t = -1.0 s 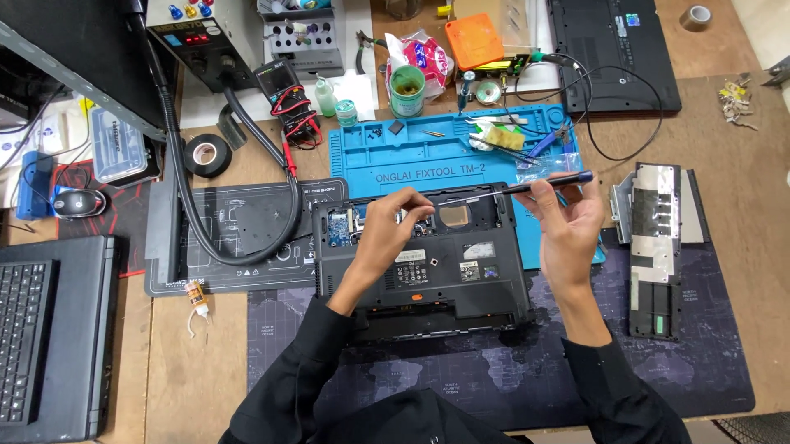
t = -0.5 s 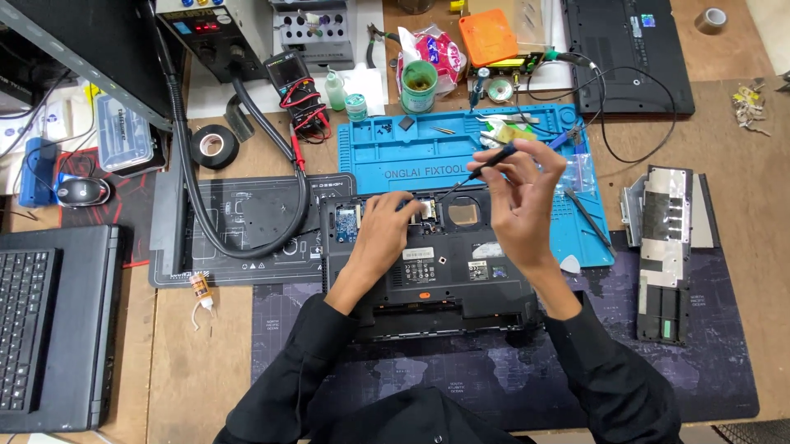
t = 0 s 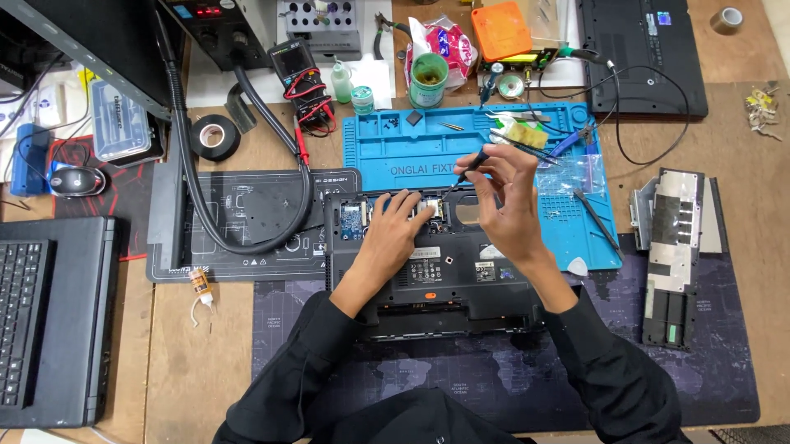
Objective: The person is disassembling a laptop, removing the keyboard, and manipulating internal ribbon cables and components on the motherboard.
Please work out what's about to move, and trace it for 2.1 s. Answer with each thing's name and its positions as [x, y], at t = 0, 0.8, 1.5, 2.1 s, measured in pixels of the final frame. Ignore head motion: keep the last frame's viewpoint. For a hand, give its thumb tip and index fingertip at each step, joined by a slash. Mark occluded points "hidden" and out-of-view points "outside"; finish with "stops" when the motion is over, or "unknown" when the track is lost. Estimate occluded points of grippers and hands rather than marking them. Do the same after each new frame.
dark-handled screwdriver: [468, 170] [455, 169] [454, 170] [452, 176]
right hand: [473, 172]/[490, 145] [461, 159]/[472, 139] [458, 157]/[469, 139] [454, 162]/[466, 152]

